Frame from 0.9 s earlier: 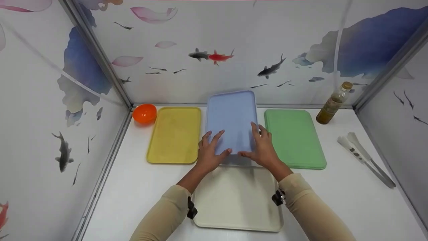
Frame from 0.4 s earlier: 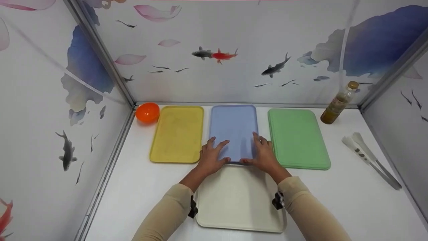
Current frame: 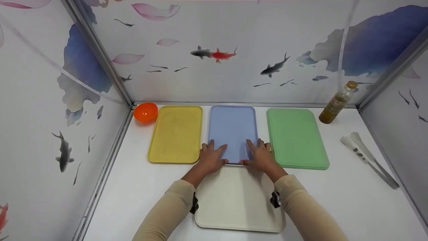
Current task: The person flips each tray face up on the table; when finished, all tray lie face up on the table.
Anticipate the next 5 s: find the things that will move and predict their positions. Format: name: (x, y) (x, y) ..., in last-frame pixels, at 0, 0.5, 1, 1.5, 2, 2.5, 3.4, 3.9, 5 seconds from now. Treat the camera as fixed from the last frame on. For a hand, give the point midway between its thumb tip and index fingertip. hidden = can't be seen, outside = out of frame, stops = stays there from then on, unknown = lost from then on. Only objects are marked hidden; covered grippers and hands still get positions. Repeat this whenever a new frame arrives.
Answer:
green tray: (297, 137) (297, 137) (297, 137) (297, 137) (297, 137) (297, 137) (297, 137) (293, 134) (288, 120)
left hand: (230, 153) (230, 154) (230, 155) (230, 154) (233, 152) (275, 148) (293, 161) (292, 156) (300, 140)
right hand: (247, 151) (245, 152) (245, 152) (246, 151) (259, 146) (297, 147) (316, 152) (314, 148) (298, 140)

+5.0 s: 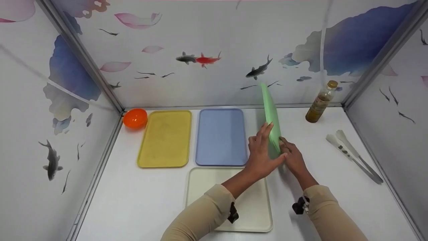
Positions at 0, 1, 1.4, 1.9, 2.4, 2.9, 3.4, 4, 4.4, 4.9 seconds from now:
green tray: (272, 120) (275, 118) (277, 119) (275, 119) (278, 115) (276, 115) (271, 117) (274, 127) (275, 134) (274, 136)
left hand: (282, 140) (284, 137) (278, 133) (282, 138) (283, 138) (282, 138) (280, 143) (276, 148) (274, 149) (276, 152)
right hand: (283, 140) (285, 117) (283, 116) (283, 116) (293, 113) (297, 114) (285, 131) (291, 141) (292, 148) (291, 150)

